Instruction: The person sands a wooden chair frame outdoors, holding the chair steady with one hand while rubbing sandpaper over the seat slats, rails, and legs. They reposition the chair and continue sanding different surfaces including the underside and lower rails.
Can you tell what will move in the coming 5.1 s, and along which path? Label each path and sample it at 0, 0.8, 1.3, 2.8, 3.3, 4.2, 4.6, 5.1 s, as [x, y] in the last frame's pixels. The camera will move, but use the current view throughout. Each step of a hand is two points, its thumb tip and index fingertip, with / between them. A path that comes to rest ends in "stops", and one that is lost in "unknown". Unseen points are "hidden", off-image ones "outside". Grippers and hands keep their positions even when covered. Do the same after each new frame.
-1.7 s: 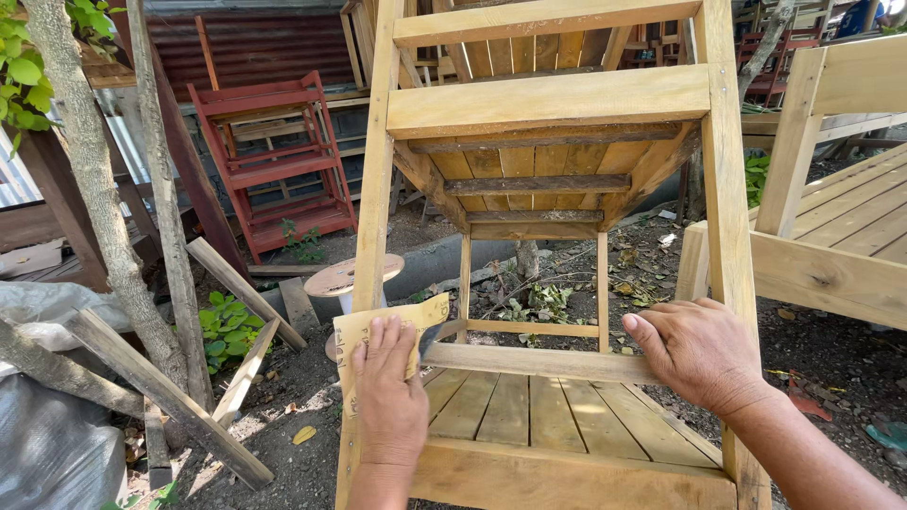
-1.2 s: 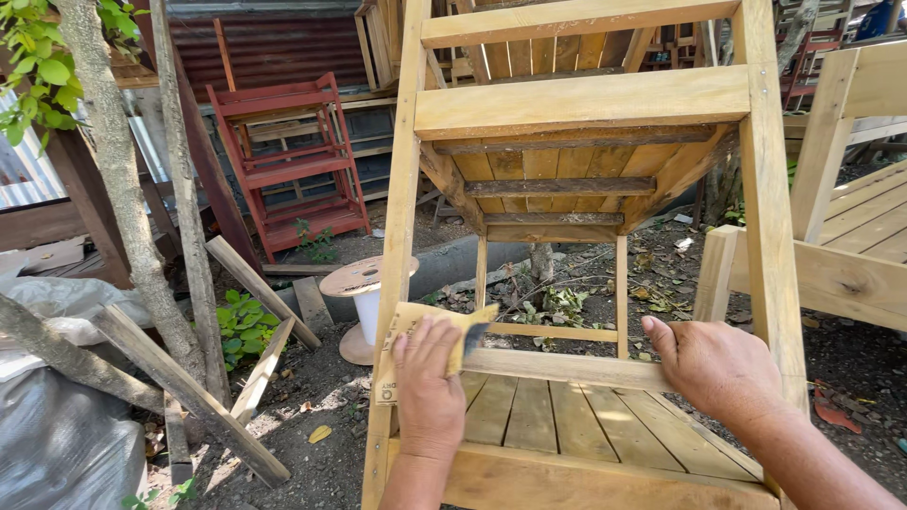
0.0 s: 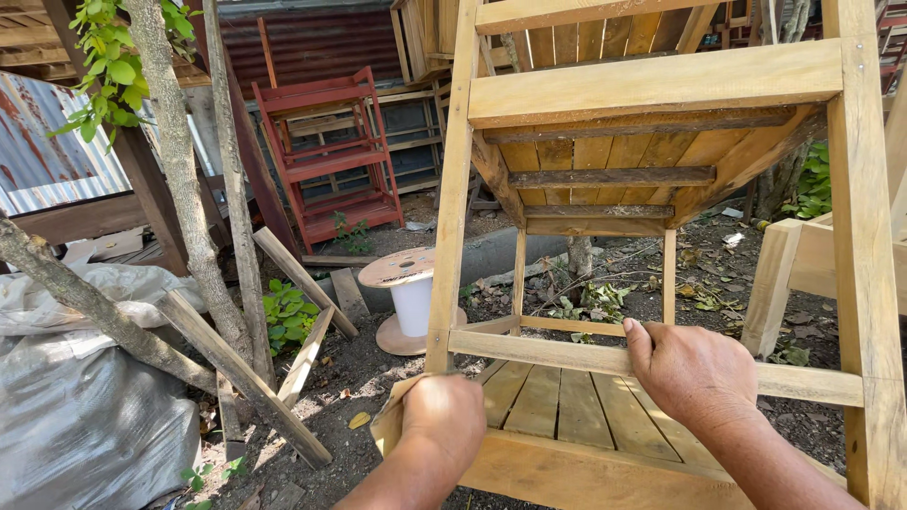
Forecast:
sandpaper sheet: [402, 408] [409, 404] [413, 393] [382, 383] [398, 422] [385, 388] [391, 393] [406, 399]
left hand: [457, 412]/[451, 410] [457, 421]/[455, 419] [456, 414]/[454, 408] [450, 403]/[450, 404] [449, 421]/[446, 412] [444, 404]/[445, 405] [451, 416]/[447, 402] [429, 406]/[464, 374]
right hand: [630, 324]/[649, 351] [632, 320]/[653, 351] [635, 322]/[657, 358] [610, 319]/[633, 349] [580, 326]/[606, 350] [509, 346]/[574, 372] stops

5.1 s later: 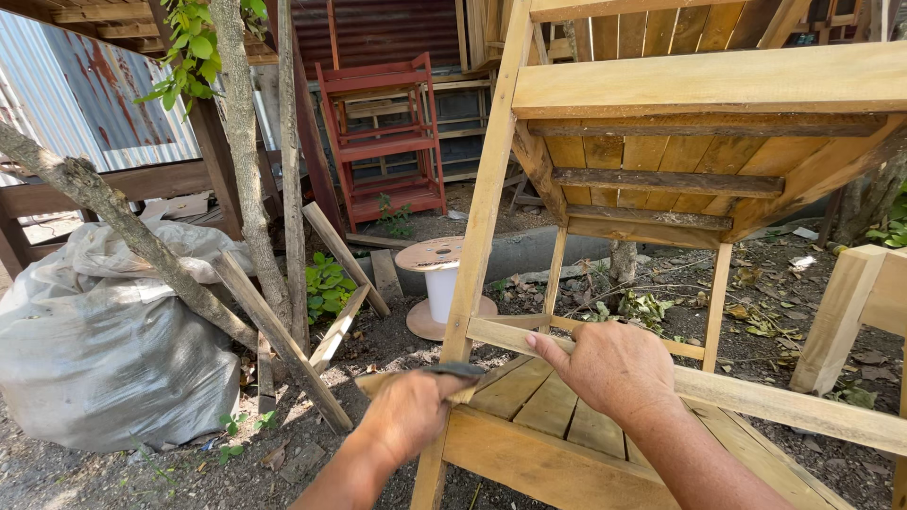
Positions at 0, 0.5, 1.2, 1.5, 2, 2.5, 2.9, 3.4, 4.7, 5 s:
sandpaper sheet: [419, 380] [426, 357] [427, 343] [421, 369] [409, 420] [403, 456] [402, 483] [406, 491] [420, 408] [403, 461]
unpainted wooden chair frame: [655, 289] [649, 286] [644, 283] [644, 282] [642, 288] [650, 293] [663, 295] [671, 298] [613, 296] [613, 301]
left hand: [441, 389]/[479, 364] [470, 346]/[461, 308] [472, 347]/[467, 306] [467, 366]/[458, 326] [456, 409]/[444, 369] [446, 430]/[428, 392] [444, 455]/[426, 416] [420, 466]/[415, 453] [436, 399]/[442, 409] [412, 453]/[422, 464]
right hand: [529, 337]/[592, 375] [528, 337]/[588, 369] [527, 336]/[587, 367] [527, 334]/[587, 368] [528, 337]/[590, 370] [531, 338]/[584, 365] [535, 340]/[585, 367] [537, 343]/[584, 364] [532, 334]/[587, 365] [530, 334]/[579, 357]

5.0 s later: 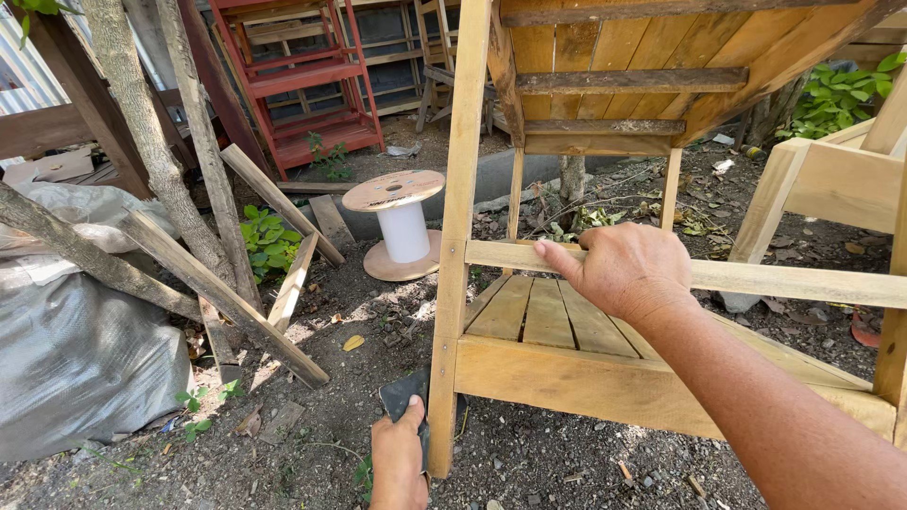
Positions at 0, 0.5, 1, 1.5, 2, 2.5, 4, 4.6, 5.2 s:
sandpaper sheet: [405, 402] [429, 424] [427, 442] [432, 460] [413, 452] [444, 450] [460, 471] [465, 429] [455, 474]
left hand: [415, 392]/[425, 401] [436, 390]/[461, 398] [429, 406]/[450, 414] [423, 416]/[444, 414] [416, 421]/[430, 415] [495, 471]/[484, 415] [483, 464]/[475, 413] [488, 468]/[461, 455] [484, 481]/[460, 461]

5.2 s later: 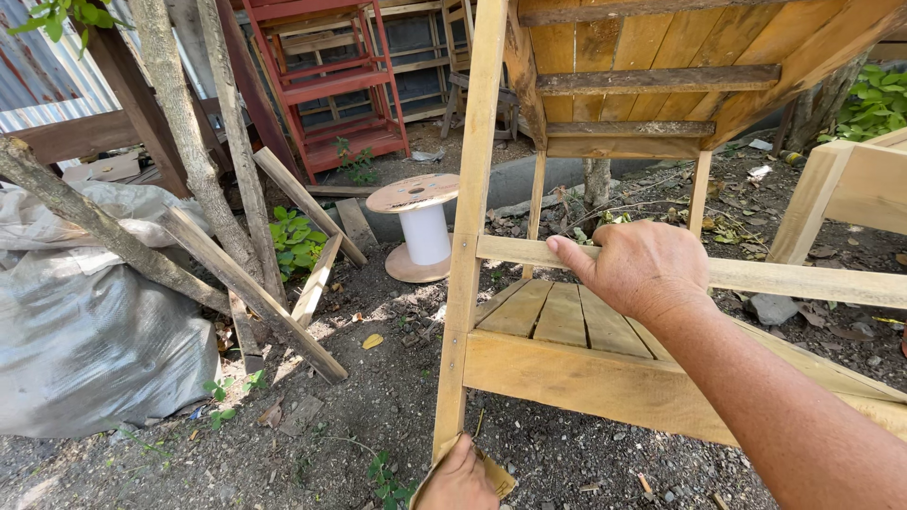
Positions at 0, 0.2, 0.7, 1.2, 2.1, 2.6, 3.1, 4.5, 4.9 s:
sandpaper sheet: [465, 470] [465, 460] [442, 446] [465, 470] [468, 455] [464, 423] [451, 447] [422, 350] [424, 423]
left hand: [494, 479]/[470, 458] [518, 473]/[495, 445] [460, 460]/[459, 423] [494, 488]/[470, 476] [495, 477]/[474, 457] [492, 461]/[471, 445] [489, 477]/[467, 460] [467, 367]/[460, 311] [464, 419]/[453, 373]

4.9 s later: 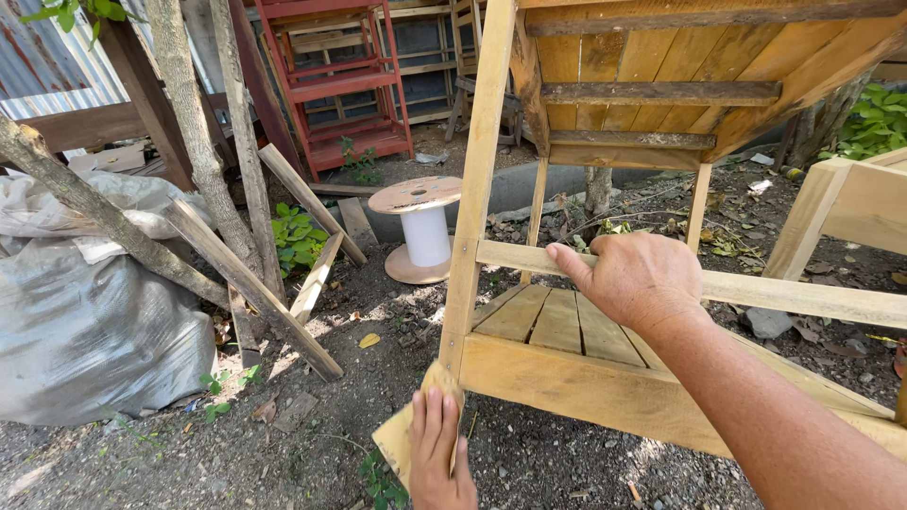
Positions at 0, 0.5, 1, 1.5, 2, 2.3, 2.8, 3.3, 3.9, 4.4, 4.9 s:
sandpaper sheet: [419, 422] [417, 434] [418, 416] [417, 407] [421, 409] [422, 428] [424, 442] [430, 401] [490, 353] [555, 365] [486, 355]
left hand: [458, 419]/[449, 373] [452, 429]/[445, 382] [454, 433]/[446, 385] [454, 428]/[448, 372] [458, 420]/[451, 363] [460, 438]/[461, 395] [473, 441]/[465, 392] [473, 397]/[456, 341] [508, 393]/[515, 329] [600, 407]/[618, 343] [520, 366]/[529, 316]
right hand: [553, 251]/[604, 277] [553, 250]/[601, 274] [554, 249]/[601, 269] [555, 250]/[597, 265] [552, 249]/[594, 270] [553, 248]/[597, 270] [553, 251]/[600, 274] [553, 250]/[601, 276] [555, 261]/[598, 268] [782, 300]/[811, 266] [803, 315]/[814, 256]

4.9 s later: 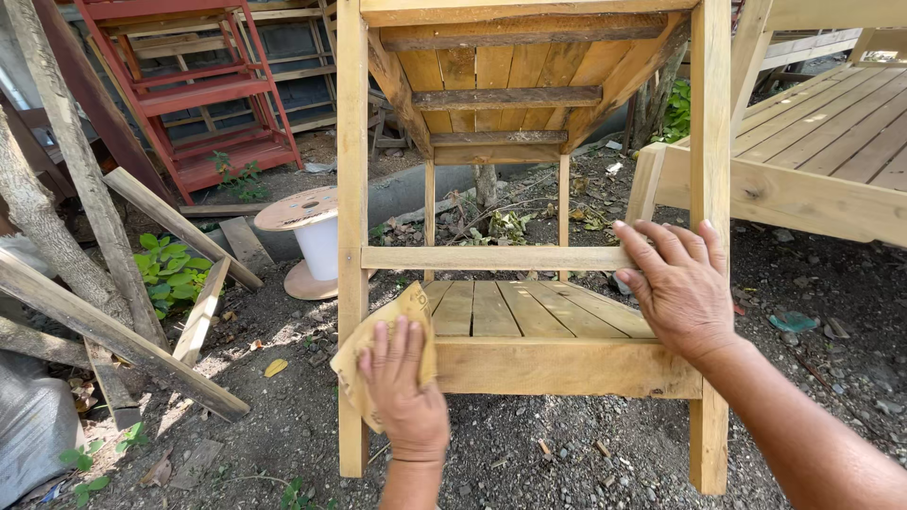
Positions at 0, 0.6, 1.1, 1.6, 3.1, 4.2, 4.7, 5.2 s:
sandpaper sheet: [383, 354] [399, 349] [360, 358] [325, 364] [389, 329] [485, 353] [650, 360] [568, 366]
left hand: [417, 358]/[417, 311] [442, 362]/[430, 311] [408, 359]/[396, 318] [375, 370]/[356, 329] [427, 334]/[426, 330] [474, 393]/[511, 344] [678, 392]/[701, 363] [577, 403]/[603, 366]

